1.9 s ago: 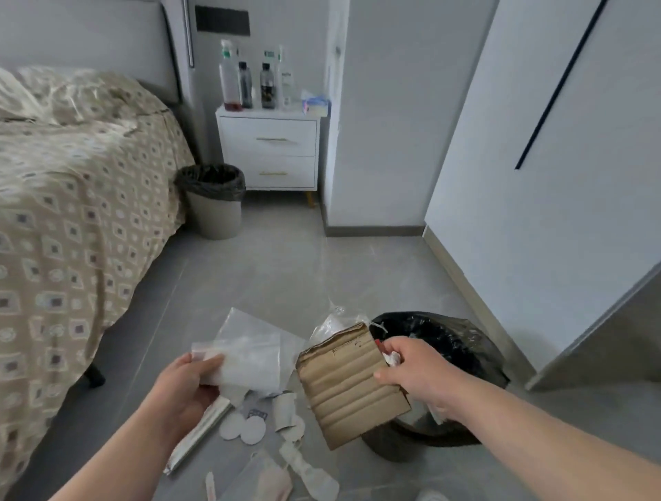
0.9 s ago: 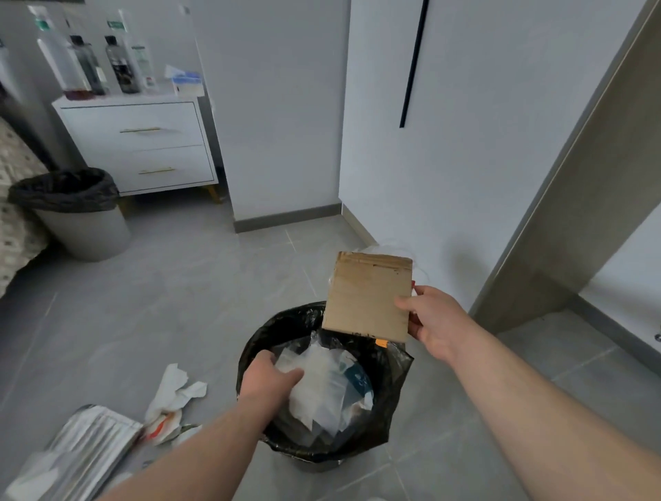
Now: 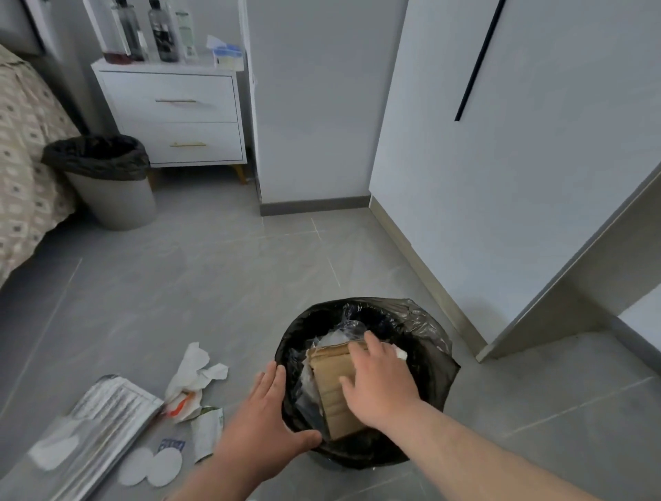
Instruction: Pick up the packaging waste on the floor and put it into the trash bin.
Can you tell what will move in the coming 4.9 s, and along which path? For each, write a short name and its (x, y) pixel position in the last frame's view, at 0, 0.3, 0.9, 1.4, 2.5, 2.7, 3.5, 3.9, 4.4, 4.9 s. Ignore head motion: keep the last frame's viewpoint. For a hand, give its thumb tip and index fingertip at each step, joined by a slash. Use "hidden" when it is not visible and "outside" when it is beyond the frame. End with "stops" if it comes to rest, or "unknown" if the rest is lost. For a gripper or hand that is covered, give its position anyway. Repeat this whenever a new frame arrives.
white round pads and purple card: (153, 464) (153, 464) (153, 464) (157, 463) (178, 457) (176, 460) (129, 397) (297, 374) (337, 419) (337, 419)
white paper packet and disc: (208, 434) (208, 434) (208, 434) (208, 434) (219, 439) (217, 443) (215, 350) (378, 334) (396, 351) (346, 400)
left hand: (322, 425)/(278, 352) (319, 424)/(276, 353) outside/(152, 484) (150, 454)/(118, 462) (166, 463)/(159, 451) (165, 465)/(158, 453) (129, 395)/(126, 386) (304, 376)/(301, 365) (354, 380)/(328, 339) (332, 427)/(296, 349)
right hand: (340, 373)/(349, 337) (325, 402)/(338, 366) (208, 412)/(201, 411) (206, 437)/(238, 417) (216, 446)/(228, 431) (215, 448)/(222, 439) (196, 354)/(204, 343) (369, 336)/(369, 327) (390, 348)/(398, 342) (337, 417)/(347, 366)

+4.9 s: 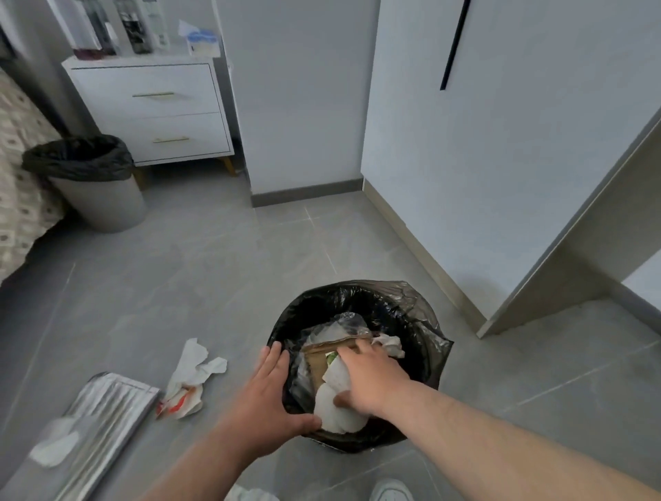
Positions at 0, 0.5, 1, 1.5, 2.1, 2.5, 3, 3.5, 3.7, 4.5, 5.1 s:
white paper packet and disc: (341, 384) (354, 369) (354, 369) (354, 369) (354, 369) (354, 369) (354, 369) (354, 369) hidden hidden hidden
long red-printed wrapper: outside outside outside outside outside (122, 486) (323, 376) stops
clear bag with white and pink tissue: outside outside outside outside (197, 488) (166, 415) (362, 287) (372, 309) (343, 356) (363, 365) (363, 365)
left hand: (324, 413)/(285, 337) (145, 468)/(133, 444) outside outside outside (77, 458)/(57, 464) (298, 328)/(289, 331) (293, 348)/(292, 348) (302, 399)/(271, 348) (156, 459)/(154, 452) outside
right hand: (331, 402)/(340, 351) (254, 337)/(265, 317) (179, 500)/(232, 469) outside/(222, 486) (202, 472)/(199, 463) (174, 397)/(184, 387) (375, 281)/(376, 273) (383, 301)/(384, 299) (360, 335)/(387, 316) (213, 389)/(221, 399) outside

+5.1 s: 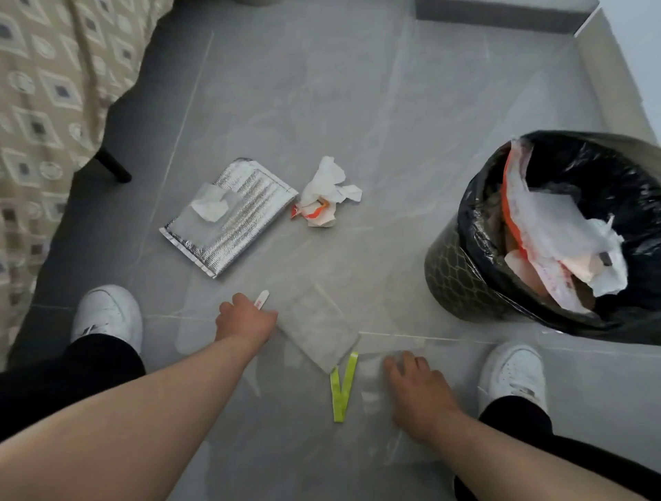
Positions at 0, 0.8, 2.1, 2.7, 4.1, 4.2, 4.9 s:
small white paper strip: (261, 300) hidden (549, 158) hidden (523, 225) stops
clear zip bags: (372, 377) (343, 347) outside (632, 200) (563, 223) stops
lime green strip: (342, 388) (342, 388) hidden hidden (323, 358) (325, 359) (297, 274)
left hand: (269, 313)/(245, 308) (262, 308)/(256, 315) (547, 175)/(541, 186) (541, 255)/(505, 171) (326, 376)/(307, 348) (324, 376)/(310, 348) (292, 283)/(290, 283)
right hand: (399, 411)/(389, 358) (377, 359)/(386, 355) outside outside (392, 193)/(392, 180) (376, 212)/(378, 198) (329, 216)/(330, 195)

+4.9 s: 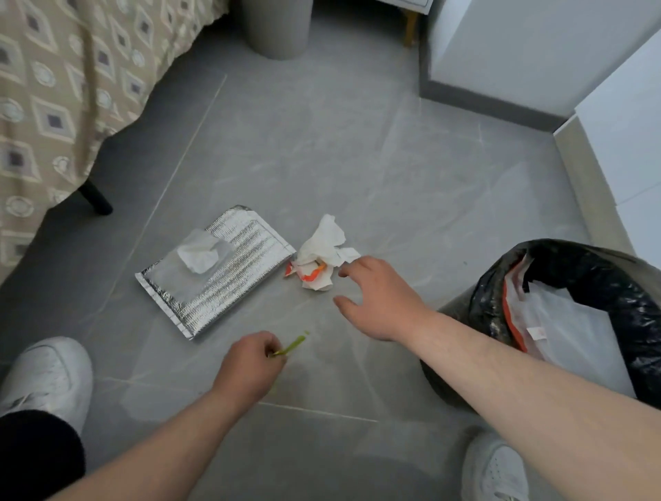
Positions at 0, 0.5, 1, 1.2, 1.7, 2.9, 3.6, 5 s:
lime green strip: (288, 347) (247, 317) (246, 305) (255, 290) (461, 309) (555, 340) hidden hidden
crumpled white and orange paper: (322, 254) (322, 254) (315, 279) (343, 263) (603, 245) (544, 317) hidden hidden
small clear bag with white tissue: (199, 254) (199, 254) (199, 254) (199, 254) (199, 254) (199, 254) (199, 254) (156, 238)
silver foil pouch: (216, 271) (216, 271) (216, 271) (216, 271) (216, 271) (216, 271) (216, 271) (237, 258)
left hand: (282, 357)/(282, 360) (247, 316)/(244, 317) (246, 303)/(243, 305) (254, 292)/(251, 294) (472, 317)/(473, 317) (612, 410)/(553, 302) (196, 277)/(191, 246) (163, 249)/(161, 255)
right hand: (335, 294)/(337, 267) (307, 290)/(305, 260) (322, 283)/(326, 285) (347, 262)/(357, 277) outside/(644, 257) (583, 367)/(553, 313) (286, 251)/(284, 242) (268, 258)/(266, 256)

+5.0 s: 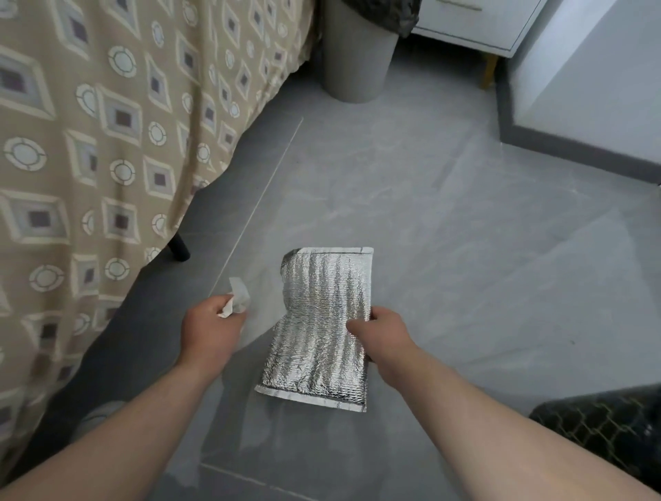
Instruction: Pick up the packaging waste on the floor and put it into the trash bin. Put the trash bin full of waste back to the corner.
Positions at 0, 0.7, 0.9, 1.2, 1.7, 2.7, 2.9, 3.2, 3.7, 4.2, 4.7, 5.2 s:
small clear bag with white tissue: (238, 300) (579, 275) outside outside outside hidden hidden hidden hidden hidden hidden hidden
silver foil pouch: (320, 327) outside hidden hidden outside outside outside outside outside outside outside hidden
black patterned trash bin with liner: (609, 434) (609, 434) (609, 434) (609, 434) (609, 434) (609, 434) (609, 434) (609, 434) (609, 434) (610, 460) (634, 398) outside
left hand: (243, 312)/(242, 321) (525, 283)/(560, 338) outside outside outside outside outside outside outside outside outside unknown
right hand: (353, 330)/(351, 327) outside unknown

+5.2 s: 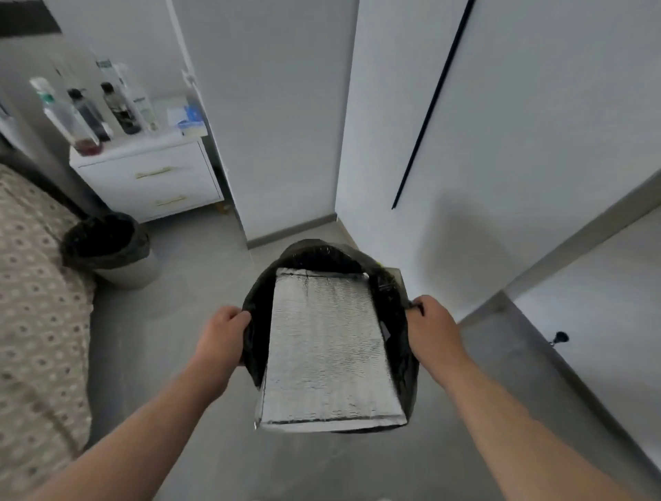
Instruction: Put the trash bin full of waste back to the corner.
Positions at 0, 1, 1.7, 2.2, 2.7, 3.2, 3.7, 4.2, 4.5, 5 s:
silver foil pouch: (328, 349) outside outside outside (629, 371) (597, 356) (598, 352) (598, 352) (598, 352) hidden
black patterned trash bin with liner: (328, 336) outside outside outside (611, 373) (585, 359) (583, 356) outside outside hidden
left hand: (245, 319)/(250, 329) outside outside outside (563, 343)/(558, 341) (534, 333)/(541, 332) (534, 333)/(527, 321) outside outside outside
right hand: (414, 312)/(405, 321) outside outside outside (636, 415)/(634, 414) (604, 395)/(602, 393) (596, 390)/(593, 390) outside outside outside

